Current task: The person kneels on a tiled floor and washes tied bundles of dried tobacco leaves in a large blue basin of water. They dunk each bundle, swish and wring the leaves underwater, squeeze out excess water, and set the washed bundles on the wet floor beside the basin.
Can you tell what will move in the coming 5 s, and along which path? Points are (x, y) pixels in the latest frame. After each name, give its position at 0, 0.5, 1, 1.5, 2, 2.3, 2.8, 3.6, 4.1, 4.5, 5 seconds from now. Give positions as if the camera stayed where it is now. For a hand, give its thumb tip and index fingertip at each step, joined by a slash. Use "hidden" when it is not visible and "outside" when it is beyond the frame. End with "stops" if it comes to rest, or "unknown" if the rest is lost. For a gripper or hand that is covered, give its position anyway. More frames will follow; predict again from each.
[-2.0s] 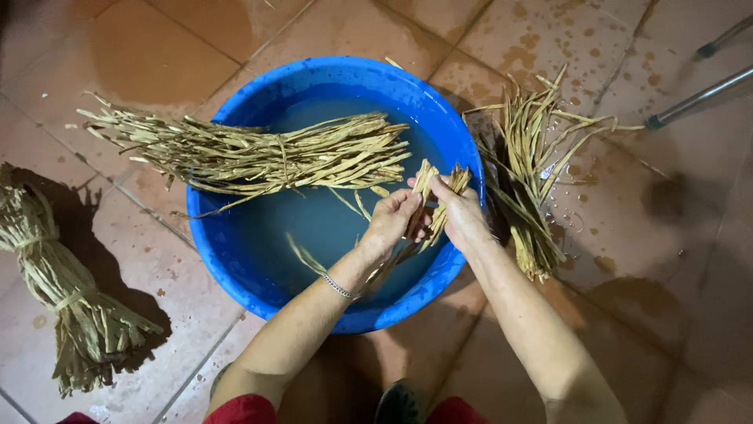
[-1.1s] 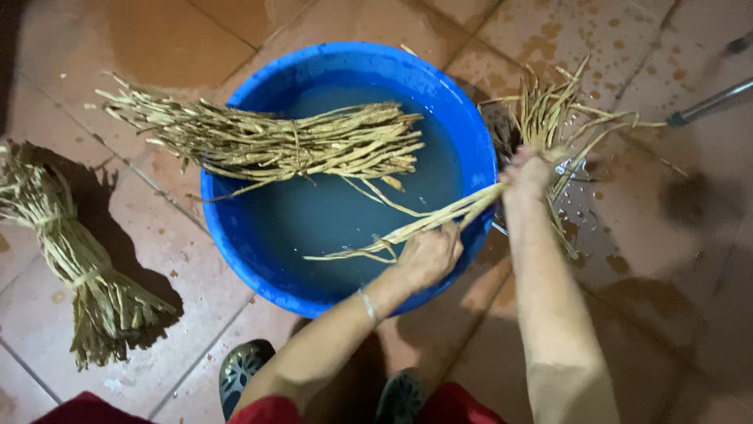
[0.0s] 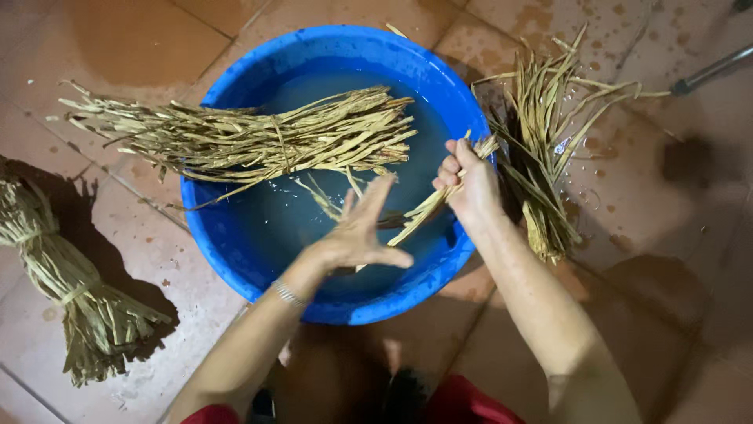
small bunch of dried leaves: (421, 212) (380, 220) (361, 223) (446, 170) outside (544, 134) (551, 146) (545, 125) (545, 125) hidden hidden
large bundle of dried leaves: (247, 138) (247, 138) (247, 138) (247, 138) (247, 138) (247, 138) (247, 138) (248, 131) (249, 153) (191, 125) (218, 110)
thin dried leaf tie strand: (280, 144) (280, 144) (280, 144) (280, 144) (280, 144) (280, 144) (280, 144) (279, 130) (277, 154) (277, 129) hidden
left hand: (406, 267)/(388, 178) (333, 253)/(320, 238) (330, 244)/(323, 236) (323, 252)/(311, 217) (304, 239)/(297, 223) (301, 243)/(297, 230) (309, 202)/(302, 174) (257, 113)/(253, 87) (255, 152)/(262, 133) (229, 124)/(229, 117) (246, 107)/(244, 74)
right hand: (463, 139)/(454, 149) (440, 155)/(442, 165) (400, 200)/(405, 201) (480, 131)/(485, 131) (737, 92)/outside (564, 203)/(562, 187) (558, 203)/(566, 195) (534, 175)/(539, 171) (535, 176)/(539, 171) (534, 146)/(537, 139) (500, 132)/(496, 127)

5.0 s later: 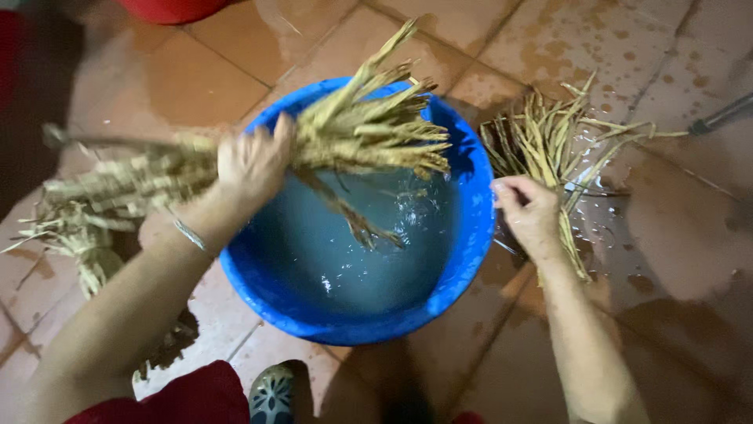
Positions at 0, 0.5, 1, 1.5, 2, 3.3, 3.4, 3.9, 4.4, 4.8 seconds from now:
large bundle of dried leaves: (253, 159) (329, 240) (330, 230) (290, 217) (315, 246) (264, 216) (259, 216) (231, 247) (224, 261) (226, 258)
small bunch of dried leaves: hidden hidden hidden hidden hidden hidden hidden (307, 188) (325, 209) (406, 158)
thin dried leaf tie strand: hidden hidden hidden (310, 205) (309, 235) (361, 260) (356, 259) (264, 248) stops
left hand: (276, 156)/(278, 130) (332, 250)/(344, 225) (338, 240)/(351, 216) (313, 219)/(317, 218) (327, 256)/(333, 228) (289, 215)/(299, 199) (282, 215)/(291, 200) (254, 254)/(270, 229) (245, 266)/(262, 241) (247, 259)/(264, 234)
right hand: (498, 185)/(495, 181) (395, 267)/(360, 212) (406, 239)/(378, 209) (373, 282)/(380, 295) (366, 253)/(371, 252) (396, 286)/(399, 280) (380, 293)/(392, 287) (387, 208)/(376, 184) (373, 214)/(370, 216) (462, 181)/(469, 171)

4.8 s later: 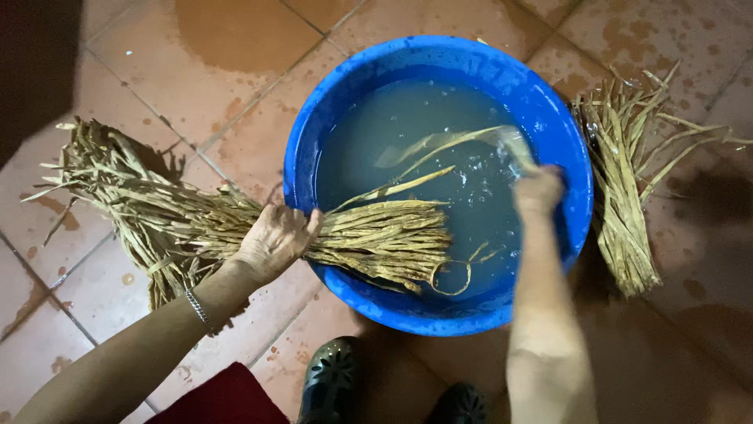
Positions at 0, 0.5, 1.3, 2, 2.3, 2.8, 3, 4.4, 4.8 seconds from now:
large bundle of dried leaves: (277, 233) (276, 231) (279, 229) (284, 241) (284, 240) (239, 203) (205, 177) (242, 144) (240, 140)
small bunch of dried leaves: (465, 137) (386, 188) (383, 190) (543, 107) (391, 157) (447, 151) (452, 142) (448, 145) (464, 162)
left hand: (297, 235)/(316, 210) (296, 234)/(317, 211) (295, 234)/(316, 213) (307, 246)/(324, 227) (306, 243)/(317, 228) (266, 203)/(270, 201) (235, 173)/(246, 164) (227, 174)/(238, 102) (291, 158)/(311, 117)
right hand: (524, 170)/(534, 160) (423, 210)/(421, 198) (426, 208)/(427, 203) (604, 147)/(591, 155) (446, 194)/(445, 192) (519, 180)/(524, 178) (526, 175)/(528, 183) (471, 213)/(465, 205) (514, 198)/(516, 195)

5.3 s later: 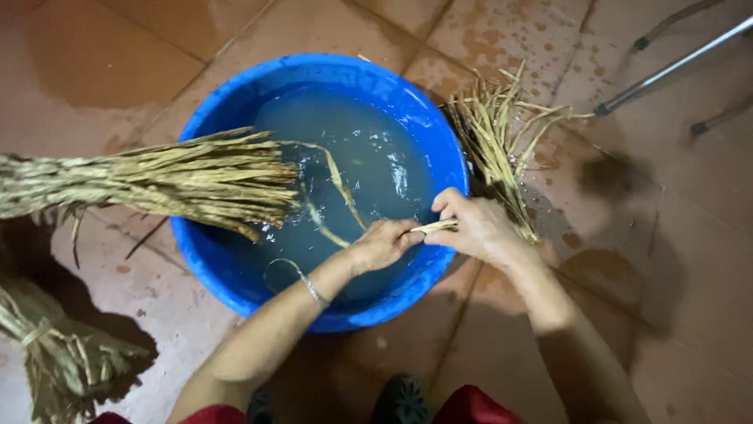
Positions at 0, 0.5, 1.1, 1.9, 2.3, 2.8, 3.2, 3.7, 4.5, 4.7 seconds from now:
small bunch of dried leaves: (359, 230) (366, 252) (353, 257) (351, 267) (386, 243) (443, 237) (464, 231) (504, 206) (365, 200) (378, 205)
thin dried leaf tie strand: (285, 276) (285, 276) (285, 276) (285, 276) (285, 276) (285, 276) (285, 276) (285, 276) (262, 267) (306, 273)
left hand: (419, 234)/(420, 227) (424, 243)/(431, 250) (405, 229)/(414, 231) (415, 217)/(423, 237) (464, 199)/(461, 201) (469, 226)/(456, 229) (441, 255)/(429, 254) (369, 272)/(361, 270) (285, 295)/(288, 290) (301, 279)/(298, 279)
right hand: (434, 237)/(440, 209) (438, 201)/(426, 179) (425, 213)/(420, 208) (420, 196)/(406, 207) (469, 158)/(462, 169) (522, 142)/(520, 147) (576, 129)/(567, 132) (654, 133)/(640, 133) (384, 253)/(378, 251) (417, 184)/(413, 181)

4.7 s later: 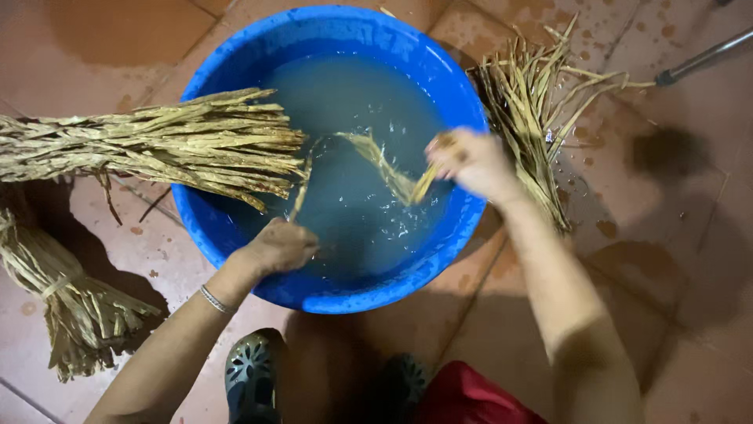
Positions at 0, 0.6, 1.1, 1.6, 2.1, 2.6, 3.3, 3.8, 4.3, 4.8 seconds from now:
small bunch of dried leaves: (394, 179) (474, 172) (532, 167) hidden hidden hidden hidden hidden hidden hidden
thin dried leaf tie strand: (312, 247) (360, 220) (376, 221) (399, 233) (415, 230) (368, 212) (392, 194) (424, 167) (381, 194) (363, 213)
left hand: (312, 250)/(310, 250) (347, 204)/(347, 196) (350, 209)/(352, 205) (354, 193)/(363, 193) (349, 224)/(346, 207) (375, 190)/(379, 196) (399, 193)/(404, 196) (396, 215)/(394, 213) (330, 224)/(331, 225) (180, 139)/(174, 74)
right hand: (438, 157)/(434, 154) (724, 108)/(741, 106) (541, 220)/(534, 209) (479, 193)/(480, 183) (417, 196)/(416, 197) (379, 237)/(380, 237) (400, 175)/(407, 175) (487, 111)/(489, 120) (417, 176)/(406, 150) (407, 210)/(404, 209)

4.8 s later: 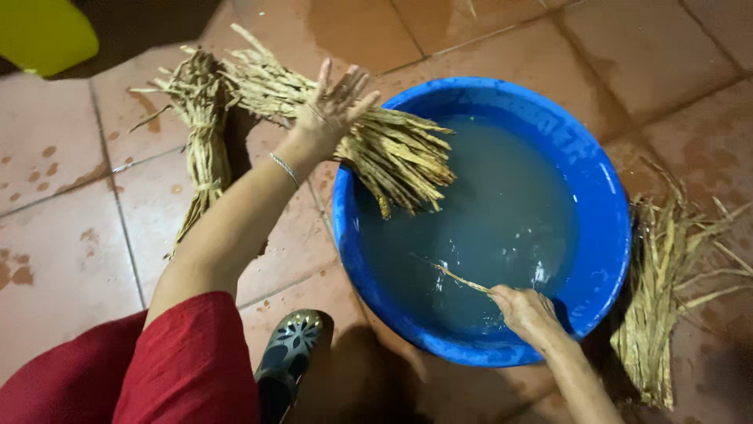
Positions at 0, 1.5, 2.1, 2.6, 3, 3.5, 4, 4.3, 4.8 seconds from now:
large bundle of dried leaves: (339, 121) (332, 215) (363, 244) (360, 254) (352, 256) (354, 264) (356, 260) (357, 261) (366, 263)
thin dried leaf tie strand: (459, 279) (497, 331) stops
left hand: (349, 140)/(380, 95) (343, 220)/(356, 194) (401, 232)/(397, 204) (394, 199)/(391, 200) (399, 219)/(398, 208) (404, 239)/(404, 224) (396, 217)/(397, 213) (402, 216)/(402, 212) (410, 205)/(399, 209)
right hand: (494, 299)/(491, 296) (403, 236)/(394, 223) (409, 247)/(414, 225) (421, 254)/(417, 231) (422, 257)/(419, 231) (424, 261)/(423, 232) (425, 261)/(427, 233) (426, 262)/(425, 234) (422, 267)/(417, 236)

